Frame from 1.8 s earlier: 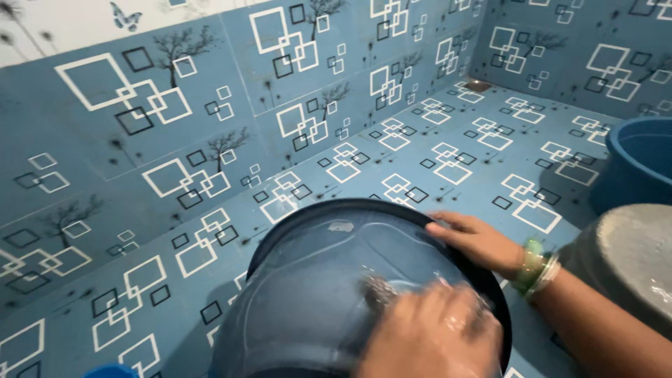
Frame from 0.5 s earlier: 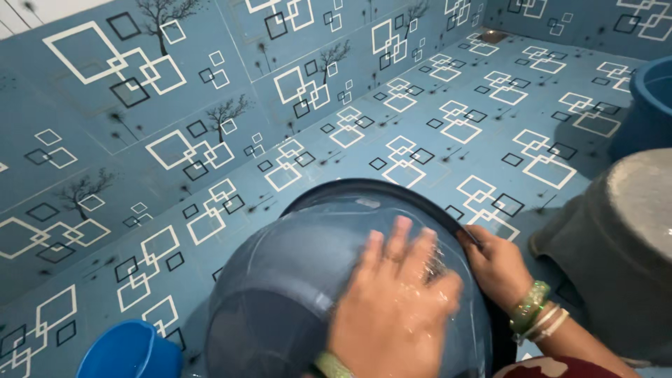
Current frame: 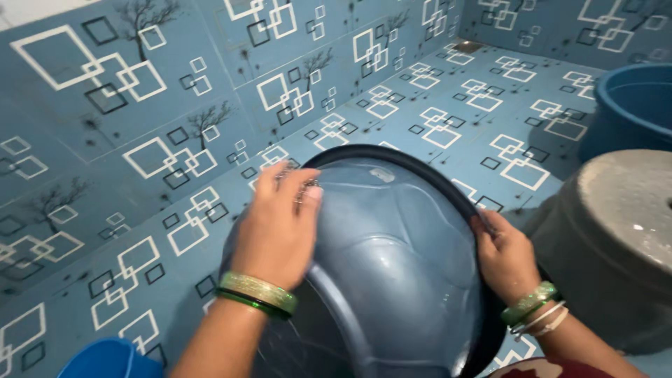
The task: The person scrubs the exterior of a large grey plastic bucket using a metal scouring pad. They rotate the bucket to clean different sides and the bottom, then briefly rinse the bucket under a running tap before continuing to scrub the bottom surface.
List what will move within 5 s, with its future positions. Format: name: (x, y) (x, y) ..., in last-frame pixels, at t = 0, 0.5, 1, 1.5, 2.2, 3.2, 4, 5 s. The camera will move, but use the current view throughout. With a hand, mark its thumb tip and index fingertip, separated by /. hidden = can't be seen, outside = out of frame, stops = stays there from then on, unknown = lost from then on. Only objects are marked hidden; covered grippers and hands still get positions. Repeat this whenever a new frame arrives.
large grey plastic bucket: (368, 275) (362, 272) (333, 262) (349, 265) (315, 264) (346, 284) (341, 303) (341, 303)
metal scouring pad: (301, 189) (391, 253) (227, 205) (280, 204) (240, 208) (334, 259) (334, 229) (324, 275)
left hand: (306, 194)/(304, 181) (421, 304)/(423, 275) (251, 206)/(243, 191) (295, 204)/(285, 184) (265, 230)/(259, 194) (348, 284)/(344, 260) (347, 246)/(344, 220) (335, 295)/(344, 267)
right hand: (475, 223)/(476, 219) (399, 171)/(407, 165) (408, 219)/(411, 209) (405, 278)/(409, 242) (455, 233)/(428, 236) (380, 262)/(386, 229) (394, 282)/(400, 241) (405, 277)/(401, 244)

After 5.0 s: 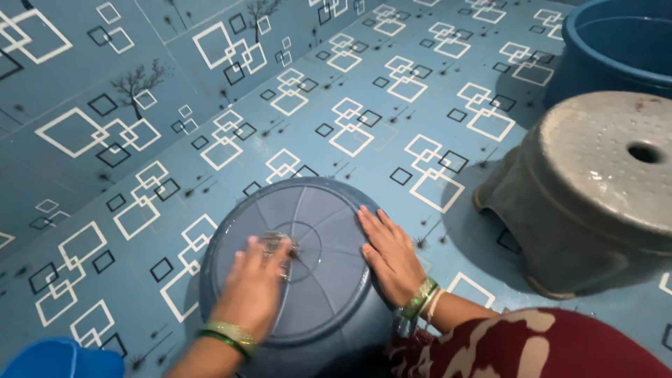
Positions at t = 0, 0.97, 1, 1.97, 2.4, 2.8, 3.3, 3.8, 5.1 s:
metal scouring pad: (277, 252) (320, 251) (314, 258) (314, 292) (227, 272) (221, 244) (219, 238) (223, 228) (284, 193)
left hand: (290, 272)/(300, 240) (319, 268)/(328, 263) (314, 274)/(324, 270) (320, 296)/(315, 292) (246, 283)/(246, 281) (245, 256)/(239, 255) (242, 243)/(236, 245) (246, 234)/(238, 233) (293, 206)/(291, 203)
right hand: (366, 246)/(362, 210) (362, 247)/(356, 212) (362, 247)/(356, 211) (362, 247)/(356, 210) (348, 261)/(355, 212) stops

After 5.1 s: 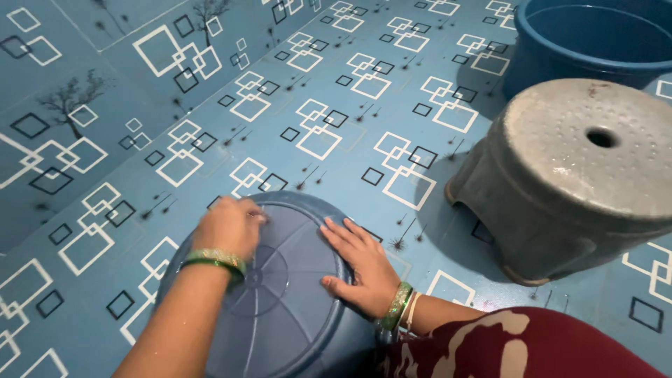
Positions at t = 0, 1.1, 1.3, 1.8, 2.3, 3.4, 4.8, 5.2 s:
metal scouring pad: (248, 211) (276, 232) (266, 233) (299, 264) (272, 235) (222, 232) (303, 299) (171, 287)
left hand: (259, 224)/(257, 221) (280, 237)/(278, 233) (279, 246)/(278, 244) (289, 262)/(290, 258) (286, 249)/(285, 246) (241, 239)/(235, 239) (308, 327)/(307, 321) (184, 296)/(185, 292)
right hand: (326, 283)/(324, 227) (327, 279)/(325, 225) (325, 280)/(324, 226) (327, 280)/(325, 226) (327, 281)/(324, 226) (328, 271)/(326, 226) (338, 265)/(331, 219) (329, 275)/(333, 220)

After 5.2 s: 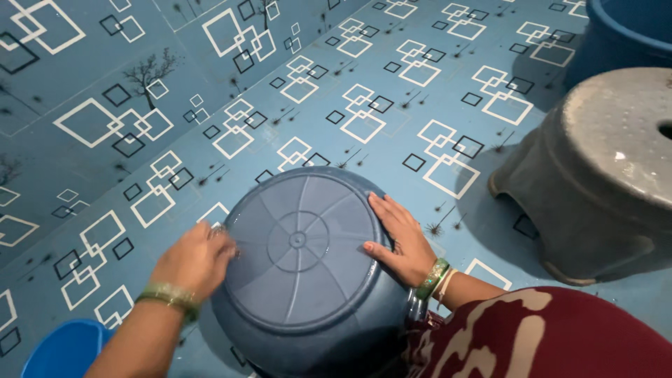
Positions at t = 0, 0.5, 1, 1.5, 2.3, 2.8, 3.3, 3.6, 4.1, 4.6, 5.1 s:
metal scouring pad: (223, 242) (267, 271) (231, 240) (337, 211) (361, 234) (322, 175) (334, 198) (305, 163) (353, 264) (312, 187) (359, 241)
left hand: (233, 251)/(233, 248) (270, 277)/(267, 269) (251, 249)/(245, 250) (354, 213)/(343, 198) (333, 224)/(322, 191) (324, 222)/(311, 190) (329, 227)/(319, 193) (328, 231)/(320, 195) (310, 230)/(288, 200) (315, 244)/(295, 208) (337, 272)/(331, 226)
right hand: (363, 247)/(370, 197) (363, 247)/(369, 199) (364, 247)/(369, 200) (372, 231)/(376, 190) (360, 258)/(358, 234) (329, 186)/(325, 165) (339, 206)/(339, 181) (305, 171)/(302, 157) (359, 275)/(354, 238) (316, 194)/(311, 176) (365, 256)/(354, 232)

